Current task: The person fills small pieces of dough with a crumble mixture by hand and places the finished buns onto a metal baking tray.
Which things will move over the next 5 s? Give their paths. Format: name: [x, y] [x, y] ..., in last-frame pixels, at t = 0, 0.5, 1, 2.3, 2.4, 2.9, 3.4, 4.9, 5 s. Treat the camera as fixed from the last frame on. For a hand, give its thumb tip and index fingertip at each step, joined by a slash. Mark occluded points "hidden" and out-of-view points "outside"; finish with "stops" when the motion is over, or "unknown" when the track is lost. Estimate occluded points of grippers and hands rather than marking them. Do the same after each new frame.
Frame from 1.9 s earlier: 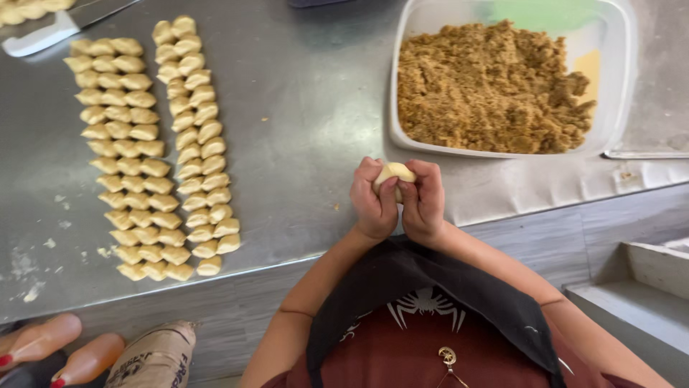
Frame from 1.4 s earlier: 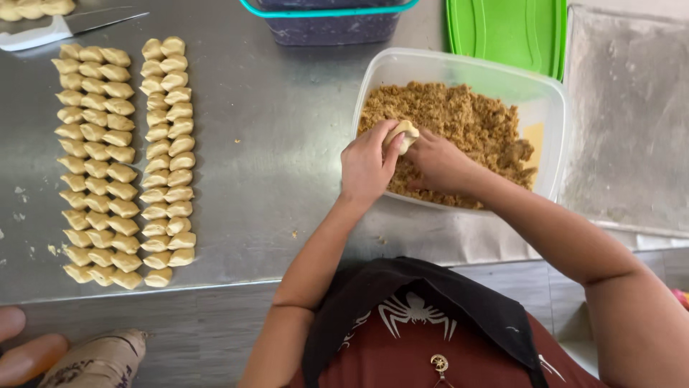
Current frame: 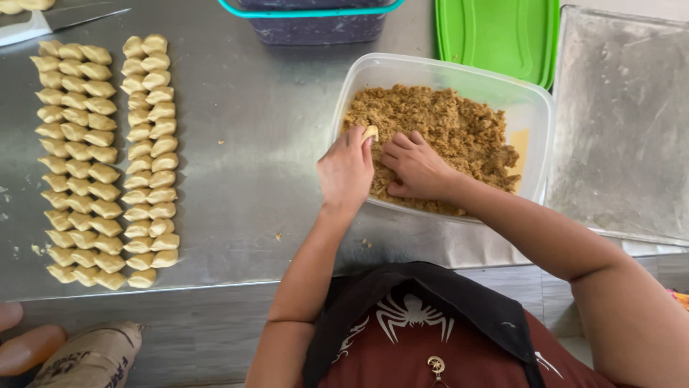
small dough piece: [368, 134] [373, 138] [379, 138] [361, 134] [371, 136] [417, 139] [409, 130] [412, 142] [413, 141]
left hand: [368, 139]/[363, 134] [373, 143]/[368, 134] [378, 144]/[373, 136] [363, 136]/[356, 131] [373, 134]/[366, 131] [409, 129]/[417, 117] [409, 133]/[413, 118] [414, 139]/[416, 126] [412, 137]/[417, 125]
right hand: [392, 190]/[386, 165] [395, 190]/[391, 171] [421, 173]/[406, 158] [456, 195]/[447, 188] [456, 177]/[453, 172] [436, 142]/[430, 124] [425, 138]/[431, 94] [453, 204]/[443, 194] [457, 192]/[447, 185]

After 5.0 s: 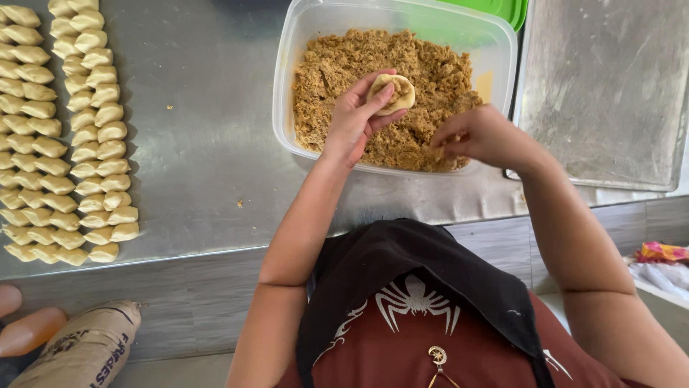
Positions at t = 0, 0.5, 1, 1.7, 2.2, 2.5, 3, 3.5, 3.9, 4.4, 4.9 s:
small dough piece: [392, 94] [375, 82] [399, 81] [404, 92] [413, 95] [414, 102] [411, 97] [384, 105] [269, 167] [213, 203] [218, 200]
left hand: [390, 89]/[395, 74] [368, 74]/[378, 55] [383, 76]/[395, 60] [395, 89]/[408, 70] [401, 93]/[409, 59] [404, 97]/[420, 83] [398, 92]/[412, 68] [390, 129]/[380, 71] [285, 156]/[283, 129] [233, 188]/[230, 171] [242, 188]/[234, 189]
right hand: [443, 150]/[433, 143] [387, 99]/[377, 61] [433, 71]/[416, 63] [405, 85]/[408, 84] [433, 87]/[424, 80] [416, 100]/[425, 94] [415, 91]/[426, 81] [417, 123]/[403, 78] [297, 162]/[292, 142] [242, 195]/[220, 182] [245, 190]/[231, 185]

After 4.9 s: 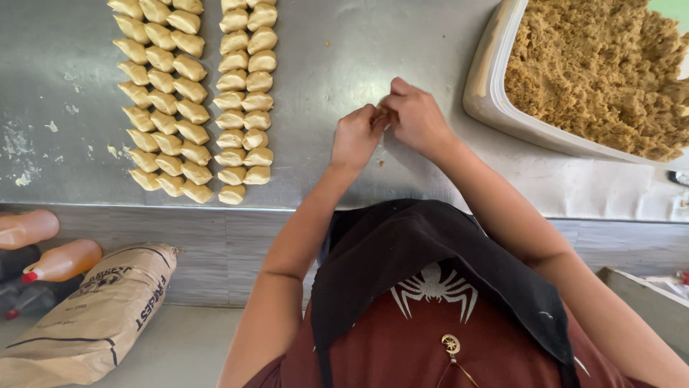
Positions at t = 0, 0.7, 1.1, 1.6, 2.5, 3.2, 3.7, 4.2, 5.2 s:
small dough piece: [382, 116] [388, 117] [392, 120] [389, 101] [630, 42] outside outside stops
small dough piece: [257, 175] [257, 175] [257, 175] [257, 175] [263, 160] [369, 63] outside [633, 49] [564, 27]
left hand: [385, 117]/[376, 116] [383, 121]/[378, 119] [385, 121]/[379, 120] [381, 111]/[380, 102] [261, 161]/[239, 154] [324, 81]/[304, 69] [623, 30]/[626, 24] [575, 66]/[555, 61] [536, 47]/[510, 52]
right hand: [393, 117]/[384, 108] [393, 123]/[391, 115] [398, 119]/[394, 110] [400, 111]/[391, 104] [688, 32]/[628, 27] outside outside [580, 68]/[577, 67] [572, 93]/[574, 41]

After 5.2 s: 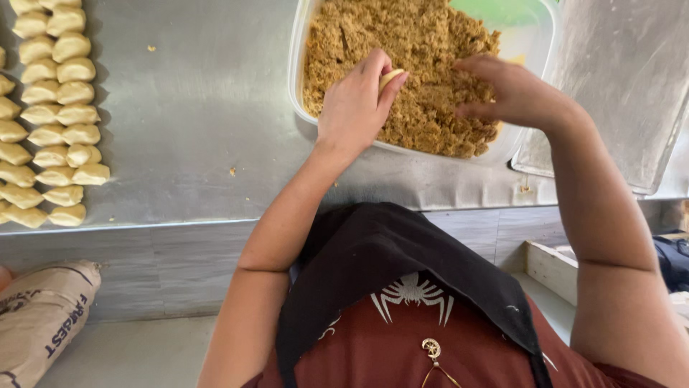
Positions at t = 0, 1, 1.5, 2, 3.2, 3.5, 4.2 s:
small dough piece: [390, 79] [389, 92] [391, 92] [411, 73] [395, 66] [401, 65] [416, 83]
left hand: [405, 74]/[383, 77] [407, 88]/[384, 91] [408, 79]/[388, 84] [406, 67]/[415, 56] [406, 67]/[405, 44] [401, 56]/[405, 38] [415, 84]/[427, 66]
right hand: [455, 115]/[456, 59] [446, 127]/[436, 90] [452, 96]/[449, 69] [454, 72]/[447, 56] [409, 75]/[413, 57] [462, 63]/[461, 51] [423, 87]/[431, 77]

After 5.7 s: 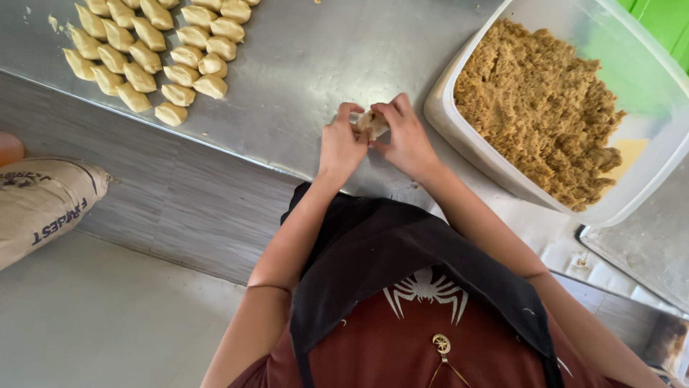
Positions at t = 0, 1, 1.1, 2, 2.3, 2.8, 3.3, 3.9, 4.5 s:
small dough piece: [371, 124] [363, 134] [360, 130] outside outside outside outside hidden hidden
small dough piece: [211, 86] [211, 86] [211, 86] [211, 86] [211, 86] [211, 86] [211, 86] [211, 86] [264, 98]
left hand: [367, 131]/[358, 111] [363, 134]/[360, 130] [361, 132]/[357, 129] [493, 157]/[500, 156] [611, 202]/[624, 191] [671, 188]/outside [676, 187]/outside [352, 85]/[350, 68] [268, 97]/[254, 89]
right hand: [372, 144]/[371, 108] [375, 141]/[373, 133] [372, 140]/[369, 136] outside outside outside outside [552, 169]/[566, 176] [367, 153]/[366, 149]

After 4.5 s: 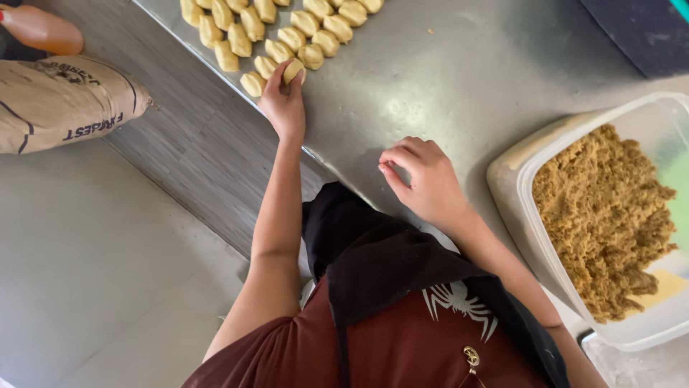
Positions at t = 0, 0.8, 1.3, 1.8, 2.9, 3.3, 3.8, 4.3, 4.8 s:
small dough piece: [293, 72] [623, 172] [636, 49] [591, 37] [587, 38] [589, 43] [576, 51] [578, 53] [592, 53]
left hand: [298, 73]/[286, 60] [577, 175]/[590, 151] [597, 58]/[592, 50] [566, 14]/[567, 23] [572, 14]/[569, 23] [576, 21]/[570, 27] [565, 30]/[563, 29] [569, 32]/[564, 28] [591, 32]/[579, 36]
right hand: [384, 168]/[386, 163] [583, 187]/[601, 166] [626, 115]/[643, 90] [502, 95]/[534, 51] [499, 69]/[512, 48] [497, 84]/[518, 46] [523, 110]/[539, 86] [523, 103]/[536, 78] [624, 97]/[623, 84]

